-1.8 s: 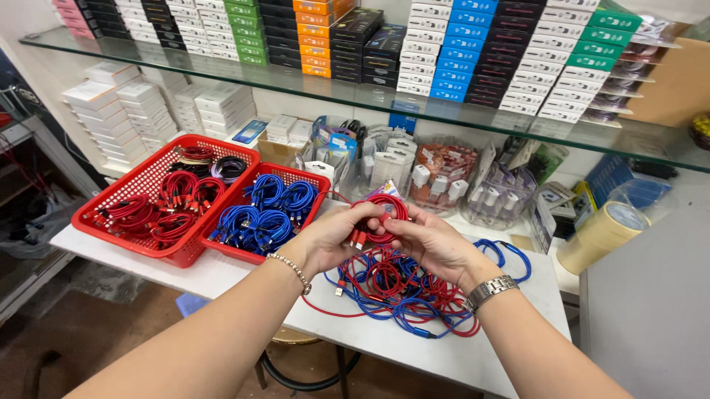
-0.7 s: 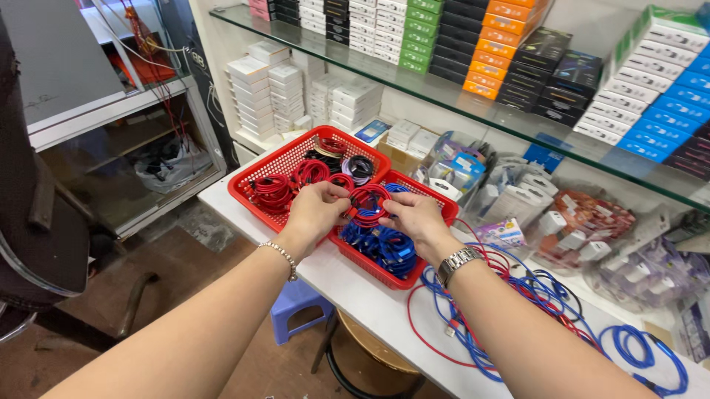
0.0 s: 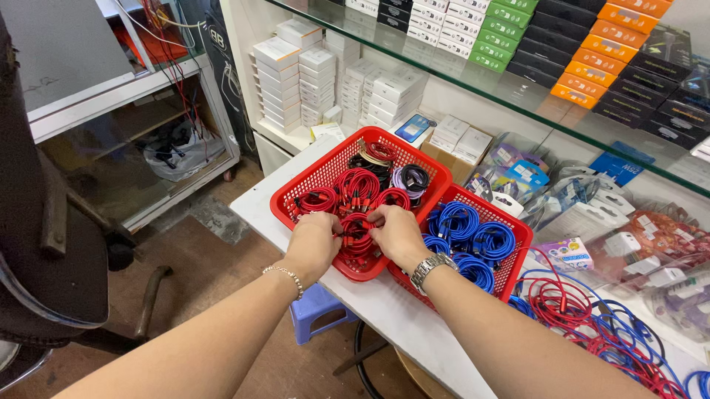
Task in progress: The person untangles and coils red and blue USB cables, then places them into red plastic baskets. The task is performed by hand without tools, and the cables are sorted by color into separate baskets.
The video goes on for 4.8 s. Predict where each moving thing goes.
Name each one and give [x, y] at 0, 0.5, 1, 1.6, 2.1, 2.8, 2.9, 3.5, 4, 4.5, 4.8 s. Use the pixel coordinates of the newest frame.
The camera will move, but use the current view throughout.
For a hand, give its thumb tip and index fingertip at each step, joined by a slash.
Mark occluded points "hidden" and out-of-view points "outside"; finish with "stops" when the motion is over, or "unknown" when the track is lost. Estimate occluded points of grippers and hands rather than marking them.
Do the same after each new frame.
red braided USB cable: [356, 233] [358, 240] [360, 249] stops
red braided USB cable: hidden hidden hidden [574, 325] [665, 313] [659, 312] [645, 335] outside outside [678, 347] [618, 274]
left hand: [335, 239]/[336, 232] [388, 224]/[383, 219] [541, 290]/[533, 282] [550, 309]/[539, 308] [617, 337]/[612, 295] [628, 264]/[634, 275] [647, 268]/[660, 283] [635, 360]/[606, 370] [643, 288]/[625, 301] [704, 294]/[683, 329] [553, 157]/[575, 185]
right hand: [372, 231]/[371, 218] [395, 224]/[396, 218] [539, 293]/[535, 286] [544, 348]/[541, 334] outside outside outside outside outside [684, 310]/[656, 298] [640, 367]/[627, 375]

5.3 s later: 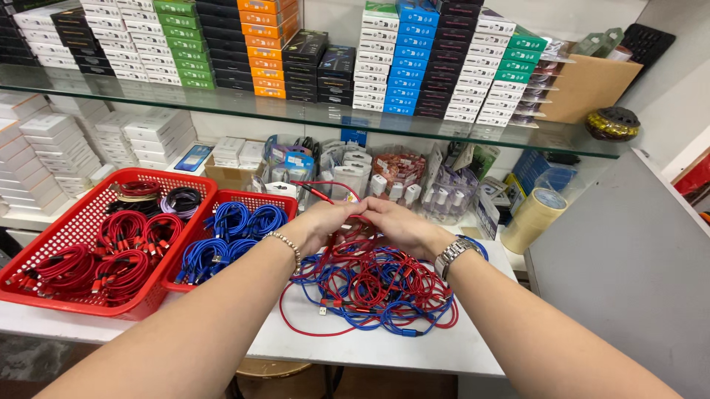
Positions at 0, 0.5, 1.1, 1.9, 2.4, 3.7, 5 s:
red braided USB cable: [342, 199] [342, 204] [344, 211] [378, 209] [357, 205] [349, 205] [357, 184]
left hand: [364, 202]/[370, 214] [379, 222]/[380, 229] [344, 170]/[352, 179] [372, 187]/[382, 203] [335, 174]/[336, 180] [312, 180]/[317, 183] [365, 154]/[385, 156]
right hand: [358, 211]/[349, 218] [370, 202]/[355, 204] [397, 265]/[392, 278] [395, 214]/[374, 213] [390, 229]/[373, 251] [443, 278]/[448, 293] [409, 222]/[406, 224]

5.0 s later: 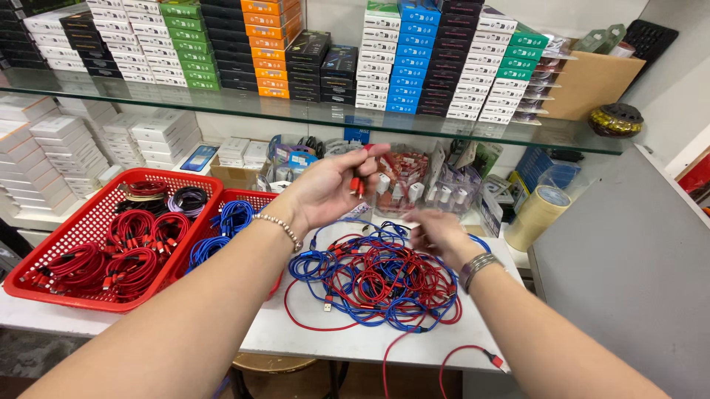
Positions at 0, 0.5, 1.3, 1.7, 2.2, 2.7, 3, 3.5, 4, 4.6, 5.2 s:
red braided USB cable: [358, 181] [390, 175] [381, 177] [377, 185] [385, 194] [361, 184] [375, 205] [354, 194] [387, 170] [364, 210] [353, 185]
left hand: [366, 151]/[386, 153] [372, 170]/[388, 188] [368, 179]/[377, 201] [375, 147]/[390, 153] [383, 182]/[389, 208] [377, 154]/[390, 165] [376, 189]/[380, 218] [371, 161]/[377, 178] [372, 132]/[381, 151] [373, 184]/[366, 210] [354, 162]/[362, 171]
right hand: [410, 219]/[407, 221] [450, 182]/[444, 187] [443, 143]/[433, 156] [364, 234]/[349, 251] [443, 151]/[434, 159] [372, 235]/[352, 256] [444, 170]/[435, 174] [371, 230]/[353, 245] [430, 179]/[425, 190] [417, 187]/[412, 196] [365, 201]/[354, 204]

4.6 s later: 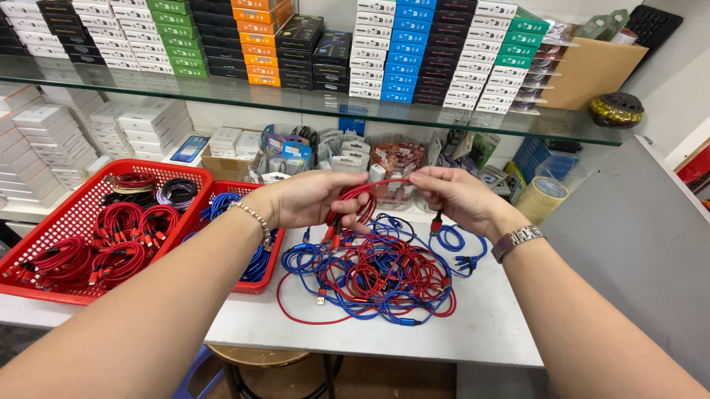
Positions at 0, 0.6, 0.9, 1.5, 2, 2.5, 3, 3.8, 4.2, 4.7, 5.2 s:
red braided USB cable: [357, 202] [346, 176] [335, 180] [350, 198] [374, 205] [345, 212] [310, 207] [172, 199] [119, 211] [111, 218] [113, 226]
left hand: [366, 175]/[359, 202] [348, 152]/[356, 161] [333, 153]/[340, 155] [353, 174]/[361, 189] [374, 206]/[377, 194] [346, 198]/[331, 192] [301, 209]/[295, 203] [149, 208]/[141, 204] [94, 215]/[82, 210] [93, 211]/[77, 198] [208, 189]/[205, 189]
right hand: [412, 178]/[408, 187] [359, 193]/[348, 196] [344, 208]/[342, 203] [359, 178]/[373, 161] [373, 189]/[373, 192] [363, 203]/[355, 204] [332, 199]/[324, 203] [188, 193]/[183, 195] [131, 202]/[135, 195] [113, 210]/[119, 199] [217, 197]/[220, 191]

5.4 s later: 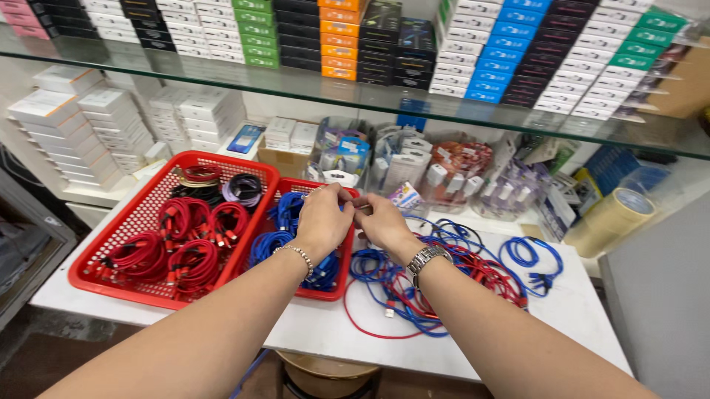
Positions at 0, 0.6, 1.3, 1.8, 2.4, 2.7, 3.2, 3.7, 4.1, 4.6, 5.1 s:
red braided USB cable: hidden [443, 285] [480, 178] [471, 195] [459, 184] [445, 206] [425, 203] [435, 204] [428, 199] [464, 214] [456, 196]
left hand: [349, 205]/[345, 202] [424, 237]/[420, 235] [428, 210]/[427, 218] [461, 169]/[469, 176] [418, 201]/[419, 207] [450, 194]/[446, 193] [386, 196]/[386, 210] [412, 174]/[417, 187] [348, 184]/[343, 175] [458, 205]/[438, 213] [429, 193]/[423, 195]
right hand: [352, 212]/[351, 207] [474, 296]/[466, 289] [559, 156]/[557, 153] [478, 195]/[468, 195] [551, 207]/[550, 195] [474, 203]/[462, 182] [497, 197]/[486, 196] [463, 194]/[443, 208] [520, 207]/[507, 224] [494, 218]/[476, 231] [499, 193]/[492, 187]

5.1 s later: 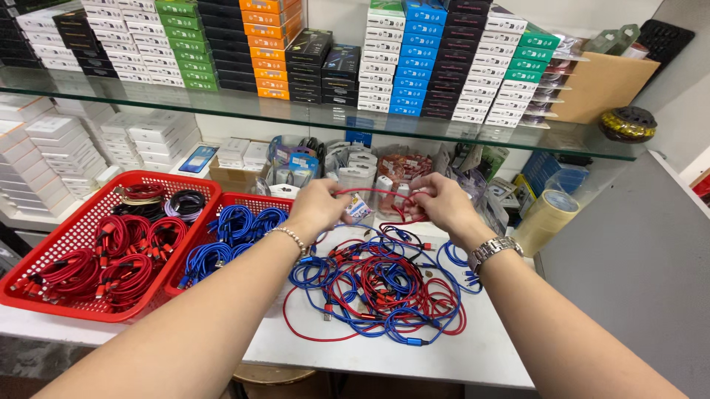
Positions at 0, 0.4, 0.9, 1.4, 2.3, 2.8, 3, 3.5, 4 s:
red braided USB cable: [377, 197] [376, 206] [374, 206] [389, 204] [376, 206] [377, 200] [376, 209] [396, 208] [418, 207]
left hand: [350, 195]/[348, 198] [387, 207]/[375, 216] [379, 226]/[363, 240] [317, 210]/[302, 219] [381, 210]/[382, 199] [367, 203]/[371, 193] [355, 214]/[360, 215] [386, 194]/[393, 185] [397, 234]/[393, 236]
right hand: [415, 193]/[411, 188] [393, 193]/[389, 188] [397, 197]/[391, 199] [477, 207]/[473, 215] [417, 194]/[403, 193] [405, 213]/[401, 224] [436, 197]/[433, 209] [428, 196]/[429, 214] [451, 196]/[448, 213]

